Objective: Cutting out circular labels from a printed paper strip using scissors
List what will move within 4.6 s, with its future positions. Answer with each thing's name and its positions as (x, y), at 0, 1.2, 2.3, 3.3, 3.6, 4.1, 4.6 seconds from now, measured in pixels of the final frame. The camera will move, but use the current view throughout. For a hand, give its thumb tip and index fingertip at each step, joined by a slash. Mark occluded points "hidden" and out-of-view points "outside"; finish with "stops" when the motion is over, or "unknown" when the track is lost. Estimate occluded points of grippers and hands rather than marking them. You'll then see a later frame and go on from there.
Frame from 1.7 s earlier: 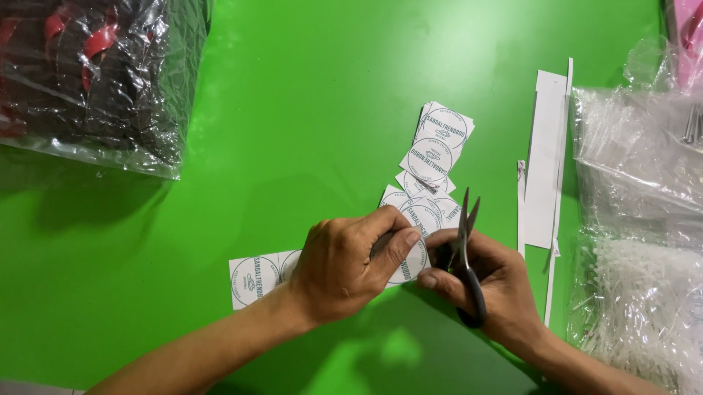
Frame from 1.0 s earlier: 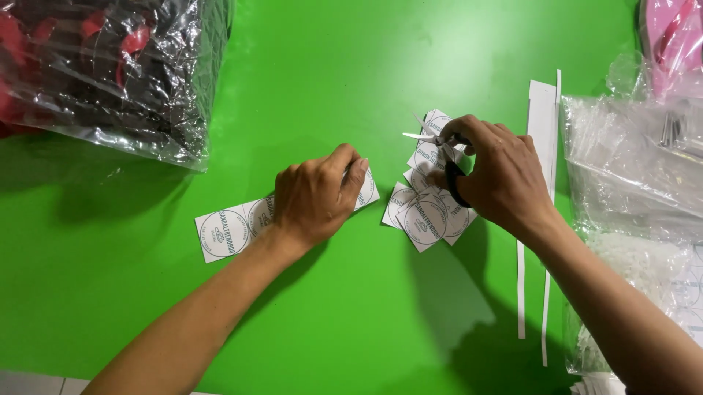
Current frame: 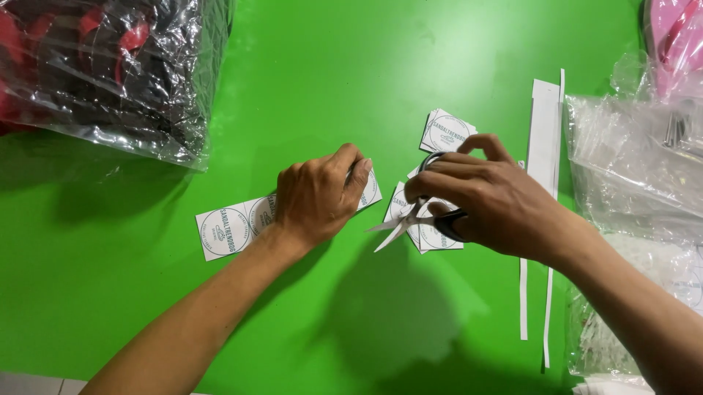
black-handled scissors: (421, 219) (518, 192) (460, 268) stops
printed paper label strip: (289, 214) (387, 216) (425, 209) stops
left hand: (368, 161)/(352, 174) (409, 211)/(393, 213) (419, 208)/(412, 211) stops
right hand: (429, 214)/(409, 199) (475, 210)/(489, 188) (444, 301)/(433, 277) (443, 301)/(437, 284) (443, 298)/(439, 284) (442, 293)/(439, 286) (439, 292)/(441, 288)

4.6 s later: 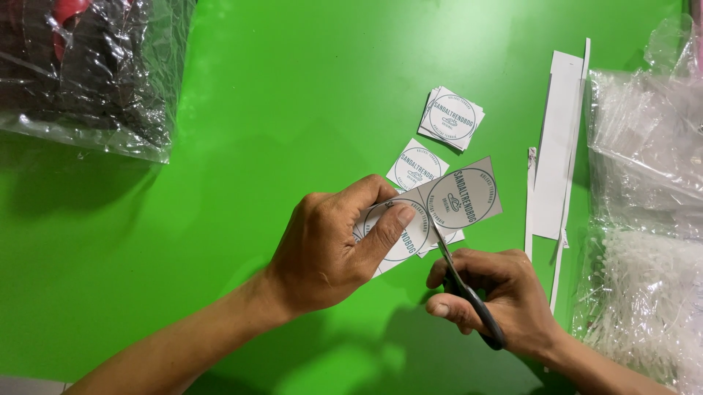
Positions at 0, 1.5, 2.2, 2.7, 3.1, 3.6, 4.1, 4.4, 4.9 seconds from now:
printed paper label strip: (412, 216) (417, 225) (415, 224) (422, 235) (422, 236) (421, 236) (421, 245) (413, 255) (410, 254)
left hand: (407, 214)/(397, 218) (413, 220)/(404, 226) (413, 221)/(403, 227) (420, 230)/(405, 238) (419, 231)/(403, 238) (414, 222)/(395, 243) stops

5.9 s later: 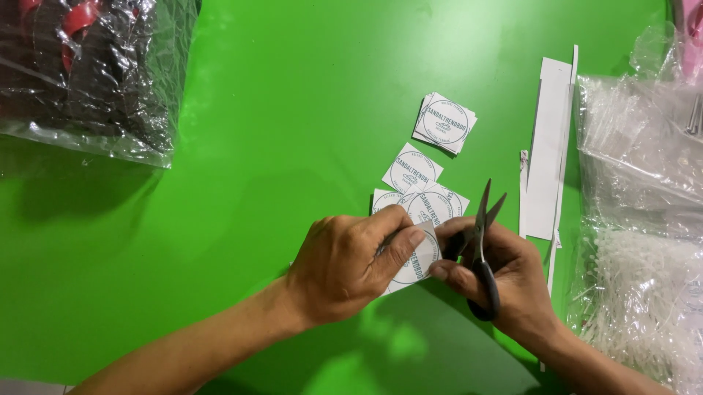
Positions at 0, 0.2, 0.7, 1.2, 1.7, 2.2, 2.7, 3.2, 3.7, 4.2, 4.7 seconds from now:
black-handled scissors: (479, 247) (513, 230) (509, 240) (444, 283) stops
printed paper label strip: (404, 259) (410, 240) (401, 199) (411, 213) stops
left hand: (418, 233)/(397, 244) (420, 244)/(394, 237) (386, 194)/(373, 208) (399, 211)/(385, 224) (402, 218)/(390, 227) stops
right hand: (438, 272)/(440, 237) (466, 249)/(470, 232) (466, 254)/(464, 230) (423, 320)/(420, 298) (422, 323)/(419, 296) (423, 322)/(419, 296) (426, 317)/(425, 300) (426, 316)/(427, 299) (424, 314)/(426, 301) (423, 313)/(427, 303) (419, 310)/(429, 306)

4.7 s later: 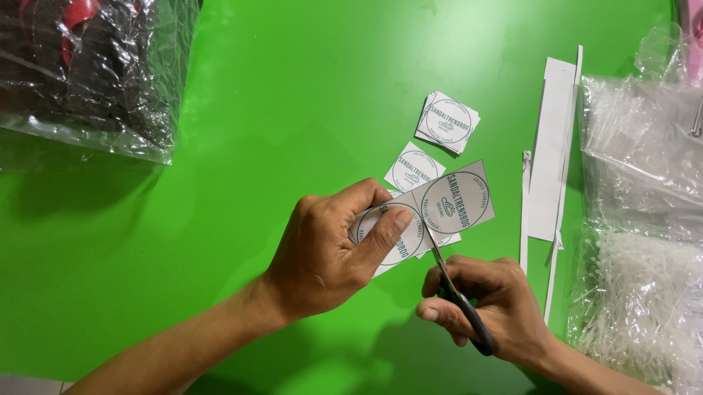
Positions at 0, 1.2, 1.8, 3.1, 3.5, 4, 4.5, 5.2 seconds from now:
printed paper label strip: (417, 215) (421, 225) (421, 229) (423, 238) (425, 244) (425, 244) (424, 243) (403, 252)
left hand: (406, 215)/(395, 226) (412, 224)/(401, 231) (411, 222)/(397, 238) (413, 226)/(403, 240) (415, 231)/(403, 243) (417, 231)/(404, 243) (417, 229)/(405, 244) (415, 223)/(404, 230)

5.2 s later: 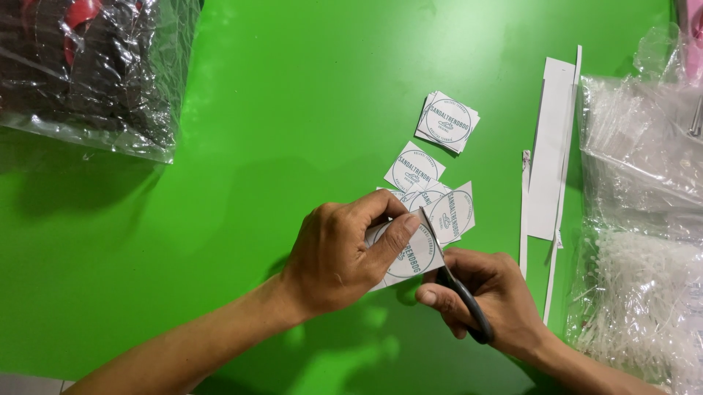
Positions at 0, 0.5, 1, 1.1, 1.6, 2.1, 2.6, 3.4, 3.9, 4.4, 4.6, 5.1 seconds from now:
black-handled scissors: (448, 275) (449, 262) (456, 253) (476, 241) (548, 215) (505, 232) (452, 278) stops
printed paper label strip: (402, 250) (394, 240) (385, 237) (394, 235) (435, 216) (408, 169) (437, 201) (443, 210) (443, 210) (440, 206) stops
left hand: (414, 222)/(403, 228) (396, 211)/(384, 222) (394, 207)/(382, 219) (400, 211)/(390, 219) (415, 229)/(409, 224) (381, 180)/(363, 188) (406, 219)/(388, 219) (411, 226)/(396, 220) (413, 228)/(398, 222) (408, 218)/(388, 230) (406, 216)/(386, 234) (405, 215)/(381, 237)
right hand: (420, 295)/(425, 301) (420, 274)/(436, 291) (427, 268)/(433, 274) (442, 263)/(440, 247) (492, 228)/(501, 206) (471, 250)/(458, 226) (425, 306)/(419, 284) (424, 303)/(424, 284) (427, 304)/(422, 283) (429, 303)/(425, 286) stops

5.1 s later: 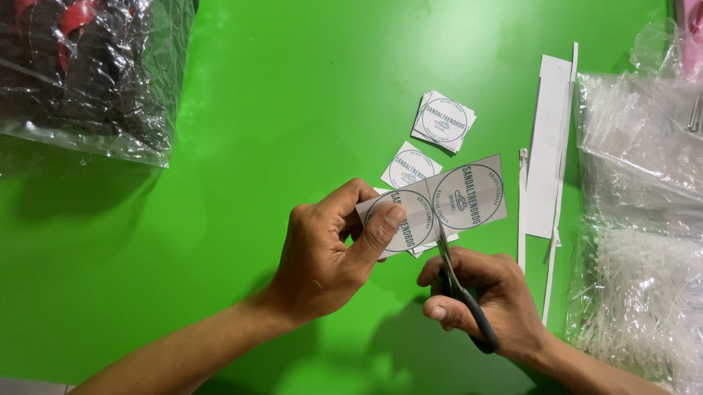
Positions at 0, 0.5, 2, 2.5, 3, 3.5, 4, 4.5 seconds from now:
left hand: (398, 216)/(376, 238) (397, 215)/(377, 236) (397, 218)/(376, 237) (403, 223)/(383, 218) (416, 231)/(402, 243) (415, 231)/(400, 248) (415, 232)/(404, 249) (408, 223)/(403, 243)
right hand: (427, 308)/(425, 289) (426, 305)/(427, 292) (422, 299)/(433, 302) (422, 298)/(433, 299) (421, 295)/(428, 292) (422, 294)/(430, 294) stops

